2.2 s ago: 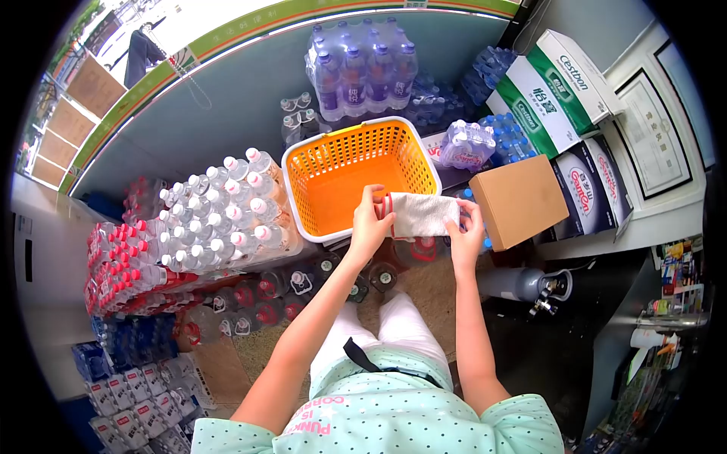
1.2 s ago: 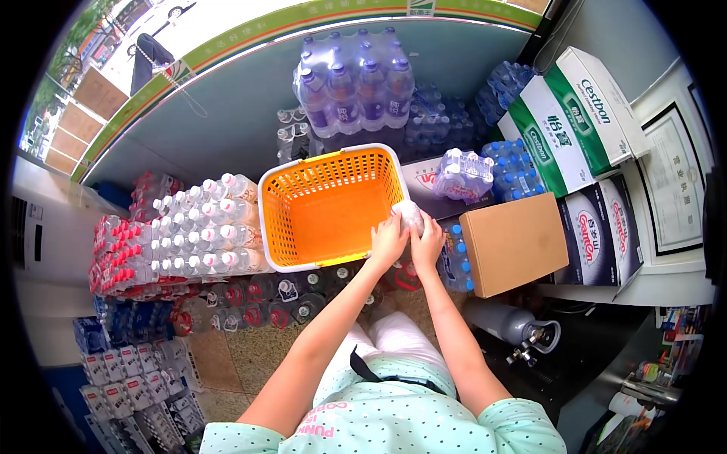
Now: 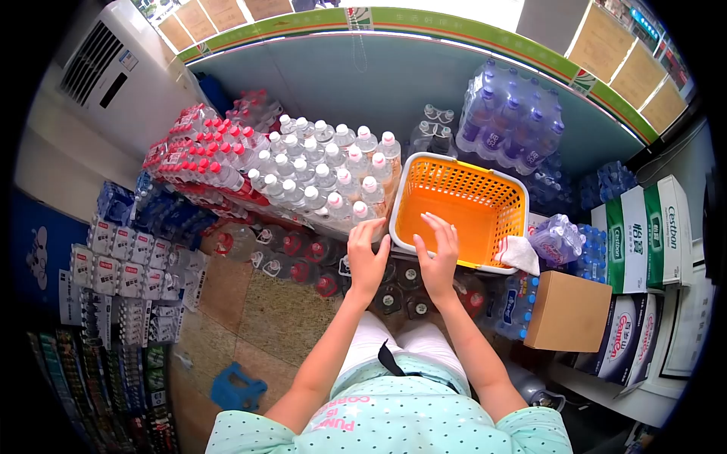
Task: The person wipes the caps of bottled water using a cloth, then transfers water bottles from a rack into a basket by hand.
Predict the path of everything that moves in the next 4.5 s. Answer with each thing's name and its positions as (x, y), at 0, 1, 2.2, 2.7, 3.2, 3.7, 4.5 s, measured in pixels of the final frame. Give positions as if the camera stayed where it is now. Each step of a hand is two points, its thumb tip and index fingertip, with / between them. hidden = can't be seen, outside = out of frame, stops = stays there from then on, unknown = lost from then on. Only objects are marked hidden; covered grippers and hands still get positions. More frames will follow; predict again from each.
white cloth with red trim: (518, 253) (518, 253) (516, 250) (498, 231) (375, 253) (363, 255) (367, 205)
left hand: (386, 238)/(383, 220) (345, 239)/(326, 206) (377, 257)/(370, 223) (392, 258)/(391, 223) (359, 261)/(364, 240) (350, 271)/(349, 246) (358, 217)/(354, 204)
right hand: (416, 237)/(424, 218) (352, 223)/(364, 201) (516, 255)/(533, 253) (503, 238)/(516, 220) (365, 266)/(388, 212) (348, 264)/(355, 229) (370, 222)/(356, 209)

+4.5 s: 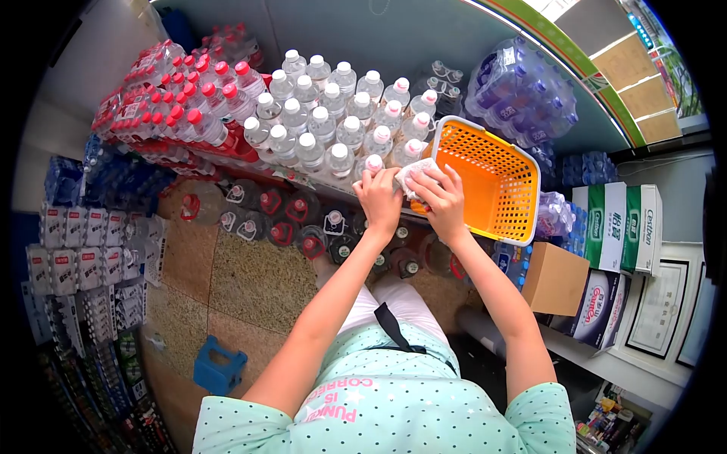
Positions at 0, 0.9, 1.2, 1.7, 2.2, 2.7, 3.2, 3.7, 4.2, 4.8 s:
white cloth with red trim: (417, 175) (432, 144) (441, 153) (440, 118) (448, 131) (442, 91) (448, 117) (398, 131) (392, 152) (393, 119)
left hand: (400, 186)/(398, 171) (416, 175)/(407, 145) (414, 179)/(409, 147) (419, 178)/(415, 141) (418, 180)/(415, 142) (415, 182)/(415, 140) (415, 180)/(415, 141) (379, 175)/(364, 153) (372, 175)/(366, 156) (391, 164)/(370, 139)
right hand: (421, 195)/(410, 181) (432, 167)/(423, 149) (444, 169)/(435, 149) (438, 136)/(428, 118) (453, 148)/(446, 128) (445, 108)/(432, 90) (444, 134)/(435, 118) (400, 161)/(386, 146) (400, 185)/(383, 177) (397, 146)/(383, 136)

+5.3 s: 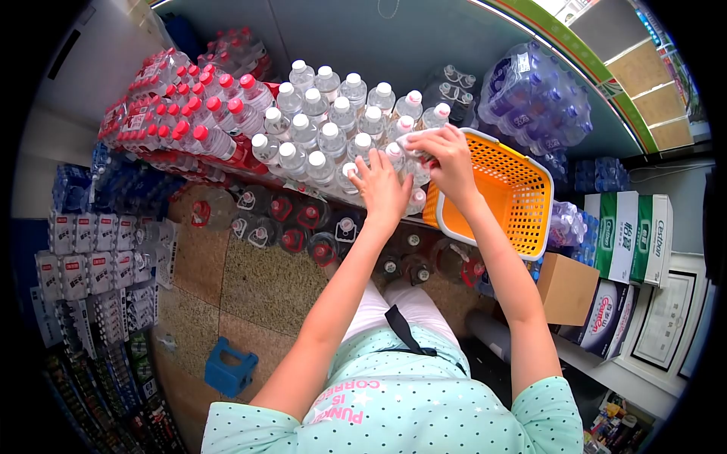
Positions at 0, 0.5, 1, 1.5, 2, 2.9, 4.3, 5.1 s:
white cloth with red trim: (421, 141) (424, 114) (431, 99) (424, 95) (426, 110) (358, 162) (365, 165) (373, 129)
left hand: (405, 177)/(379, 151) (403, 134)/(398, 120) (403, 127)/(399, 122) (404, 129)/(398, 119) (398, 133)/(387, 119) (351, 189)/(338, 169) (353, 191)/(337, 169) (364, 153)/(356, 140)
right hand: (431, 158)/(412, 147) (422, 133)/(411, 123) (436, 103)/(424, 96) (421, 110)/(413, 101) (429, 125)/(413, 113) (361, 188)/(346, 183) (369, 186)/(355, 181) (376, 141)/(364, 138)

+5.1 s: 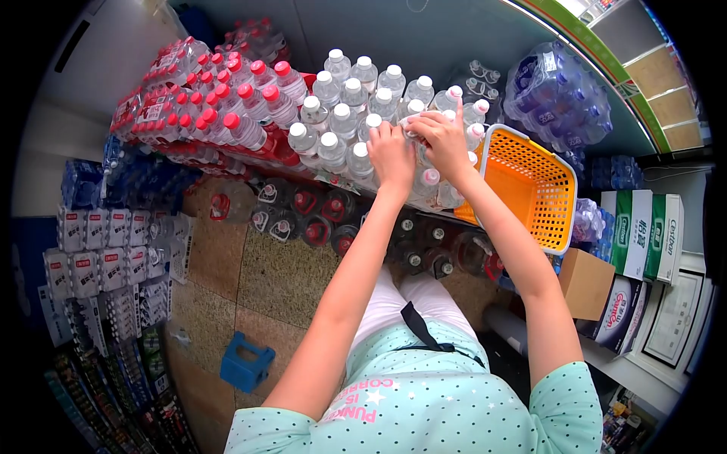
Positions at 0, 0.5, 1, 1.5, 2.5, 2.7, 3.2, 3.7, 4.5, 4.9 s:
white cloth with red trim: (420, 121) (432, 132) (430, 100) (441, 76) (427, 92) (389, 106) (370, 142) (384, 108) (393, 90) (395, 89)
left hand: (409, 146)/(401, 132) (407, 144)/(400, 128) (421, 135)/(404, 113) (424, 141)/(407, 115) (412, 139)/(401, 116) (374, 155)/(353, 133) (358, 168)/(350, 152) (368, 163)/(353, 151) (379, 159)/(355, 133) (376, 147)/(367, 123)
right hand: (424, 134)/(412, 130) (442, 140)/(423, 136) (426, 110)/(416, 106) (453, 82)/(438, 73) (431, 99)/(418, 92) (401, 122)/(380, 115) (372, 166)/(361, 159) (392, 122)/(373, 114) (410, 100)/(386, 90) (397, 103)/(385, 96)

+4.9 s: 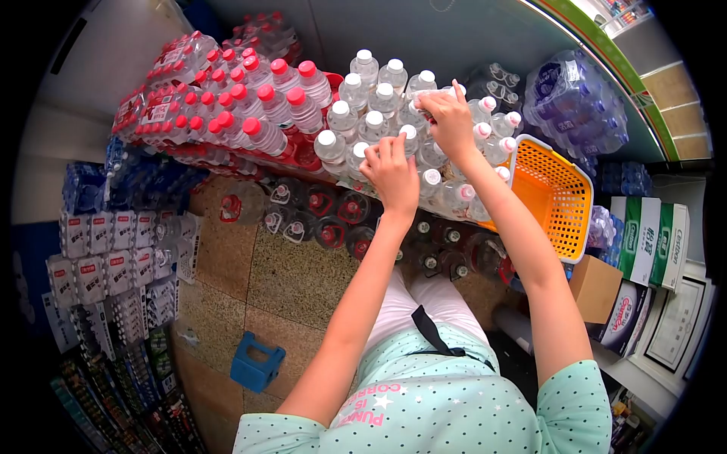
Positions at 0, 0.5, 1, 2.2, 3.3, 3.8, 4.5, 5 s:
white cloth with red trim: (432, 99) (431, 109) (432, 75) (370, 145) (390, 127) (391, 86) (394, 95) (398, 64)
left hand: (412, 160)/(404, 135) (406, 158)/(406, 131) (405, 160)/(408, 136) (365, 171)/(347, 148) stops
right hand: (433, 113)/(422, 106) (442, 118)/(426, 110) (439, 86)/(424, 75) (377, 169)/(365, 164) (397, 151)/(375, 145) (399, 92)/(380, 83) (405, 108)/(383, 94) (406, 71)/(393, 61)

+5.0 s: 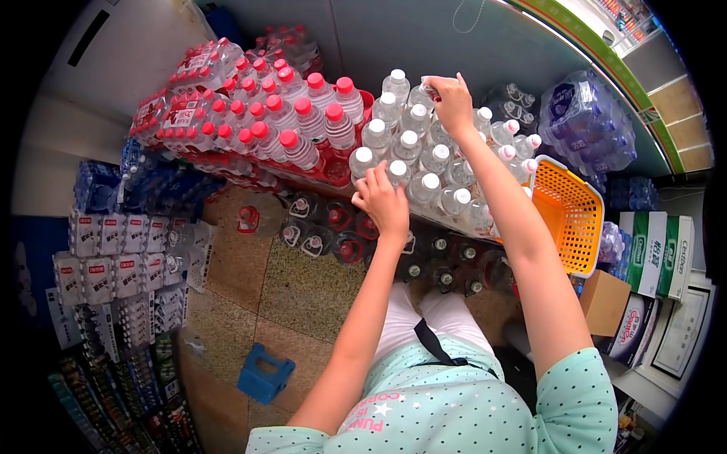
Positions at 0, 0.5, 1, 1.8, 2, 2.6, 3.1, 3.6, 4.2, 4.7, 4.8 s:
white cloth with red trim: (432, 86) (437, 100) (370, 143) (377, 146) (365, 148) (380, 117) (382, 137) (384, 124) (391, 96) (400, 115) (401, 94)
left hand: (399, 186)/(384, 164) (400, 186)/(384, 165) (377, 180)/(345, 165) (368, 178)/(349, 161) (370, 176)/(352, 157) (378, 167)/(352, 145) (378, 158)/(361, 137) (384, 157)/(363, 134) (400, 149)/(378, 125) (395, 149)/(378, 122) (393, 149)/(378, 122)
right hand: (438, 93)/(427, 83) (443, 111)/(427, 100) (380, 157)/(365, 150) (394, 160)/(374, 152) (385, 162)/(361, 149) (397, 126)/(378, 118) (393, 148)/(380, 142) (395, 138)/(375, 130) (397, 102)/(384, 95) (409, 122)/(393, 119) (412, 99)/(396, 91)

